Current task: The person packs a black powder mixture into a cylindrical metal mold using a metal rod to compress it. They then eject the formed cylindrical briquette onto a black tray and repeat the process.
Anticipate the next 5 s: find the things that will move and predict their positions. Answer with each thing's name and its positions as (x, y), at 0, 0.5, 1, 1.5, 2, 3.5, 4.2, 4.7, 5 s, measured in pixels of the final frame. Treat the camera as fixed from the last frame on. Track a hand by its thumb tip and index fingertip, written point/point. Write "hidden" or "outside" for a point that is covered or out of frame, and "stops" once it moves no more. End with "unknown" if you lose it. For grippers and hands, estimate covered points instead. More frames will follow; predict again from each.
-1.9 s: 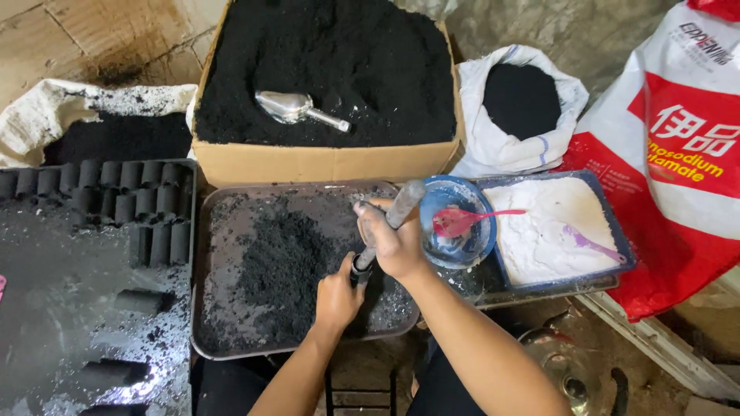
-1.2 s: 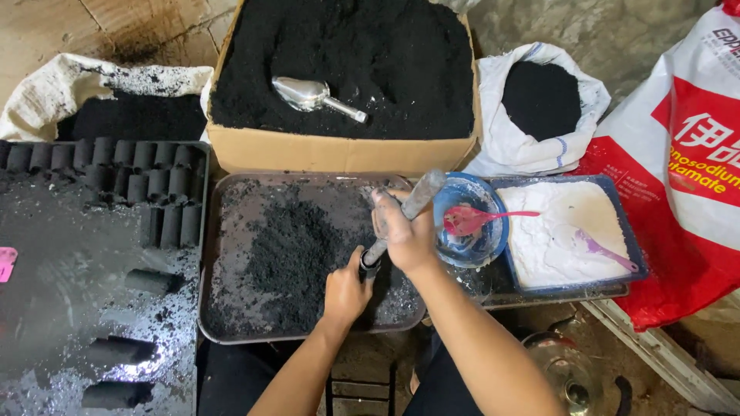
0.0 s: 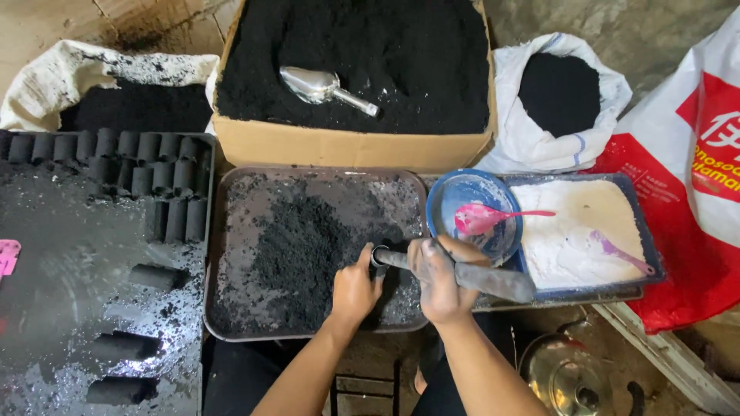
metal tamping rod: (449, 272) (436, 254) (418, 241) (406, 264) (383, 273) (419, 227) (422, 207) (407, 202) (419, 207)
right hand: (423, 241)/(424, 275) (410, 235)/(410, 240) (387, 228)/(393, 233) (375, 246)/(388, 274) (357, 258)/(388, 292) (388, 214)/(412, 243) (387, 192)/(409, 229) (376, 181)/(398, 218) (388, 187)/(408, 222)

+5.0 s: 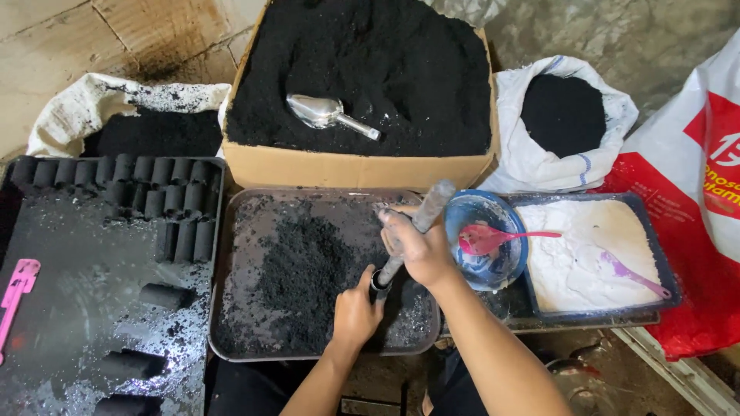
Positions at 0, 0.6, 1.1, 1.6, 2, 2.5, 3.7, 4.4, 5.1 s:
metal tamping rod: (413, 232) (414, 243) (415, 242) (421, 246) (424, 247) (425, 254) (441, 271) (418, 255) (422, 241)
right hand: (382, 213)/(402, 248) (386, 238)/(389, 230) (385, 226)/(402, 257) (396, 224)/(407, 264) (402, 221)/(409, 258) (404, 234)/(397, 237) (425, 241)/(429, 275) (395, 235)/(394, 252) (398, 221)/(401, 252)

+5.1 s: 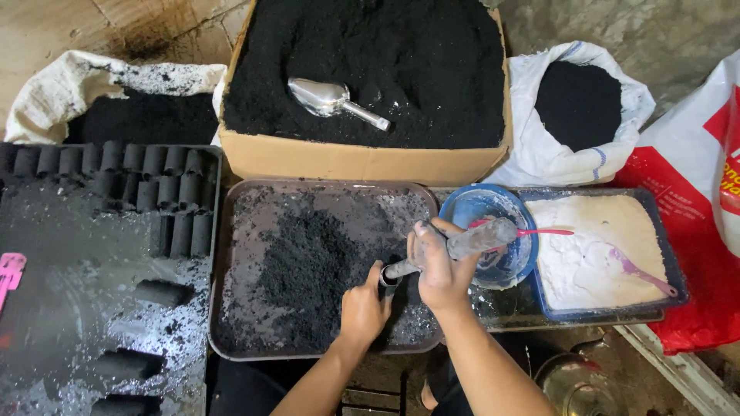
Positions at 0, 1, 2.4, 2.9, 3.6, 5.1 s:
metal tamping rod: (444, 251) (434, 271) (459, 266) (464, 274) (451, 255) (452, 273)
right hand: (419, 228)/(420, 261) (404, 247)/(412, 279) (439, 241)/(451, 280) (447, 249)/(454, 283) (425, 233)/(443, 264) (426, 245)/(436, 286)

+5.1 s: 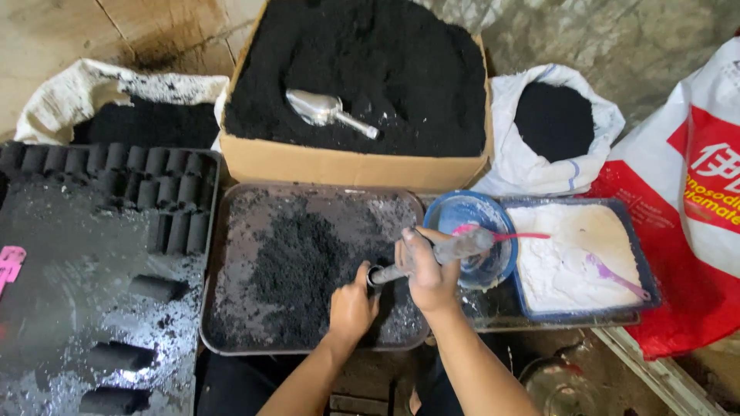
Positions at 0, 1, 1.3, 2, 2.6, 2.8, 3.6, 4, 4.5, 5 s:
metal tamping rod: (429, 257) (426, 249) (427, 237) (413, 234) (399, 242) (405, 244) (419, 249) (420, 271) (426, 296) (435, 255)
right hand: (406, 231)/(415, 269) (400, 232)/(408, 255) (405, 228)/(406, 224) (385, 213)/(388, 228) (370, 222)/(387, 264) (377, 228)/(392, 260) (398, 241)/(406, 231) (396, 252)/(403, 283) (404, 277)/(417, 306) (415, 241)/(417, 237)

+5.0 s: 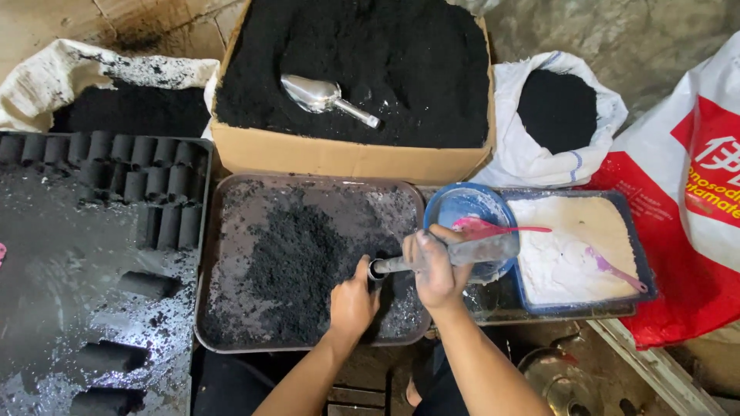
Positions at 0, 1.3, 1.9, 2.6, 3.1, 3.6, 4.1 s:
metal tamping rod: (442, 255) (442, 269) (430, 244) (429, 240) (484, 259) (484, 289) (467, 301)
right hand: (419, 240)/(423, 236) (424, 246)/(428, 243) (404, 226)/(407, 243) (403, 218)/(414, 248) (480, 232)/(477, 250) (488, 269)/(478, 282) (468, 280)/(462, 306)

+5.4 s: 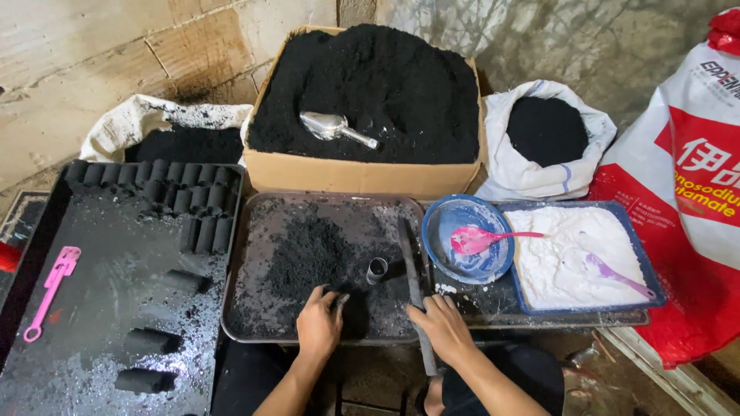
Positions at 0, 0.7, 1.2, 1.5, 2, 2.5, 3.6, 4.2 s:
black cylindrical briquette: (185, 281) (185, 281) (185, 281) (185, 281) hidden hidden (175, 266) (152, 232)
left hand: (345, 298)/(339, 299) (345, 324)/(348, 308) (297, 323)/(295, 304) (199, 304)/(197, 307) (183, 272)/(134, 299) (192, 271)/(157, 294) (182, 263)/(153, 282) (164, 237)/(136, 237)
right hand: (433, 322)/(411, 307) (433, 328)/(405, 316) (412, 325)/(403, 317) (413, 323)/(406, 316) (416, 322)/(407, 315) (414, 321)/(406, 313) (413, 319)/(407, 312) (414, 330)/(414, 320)

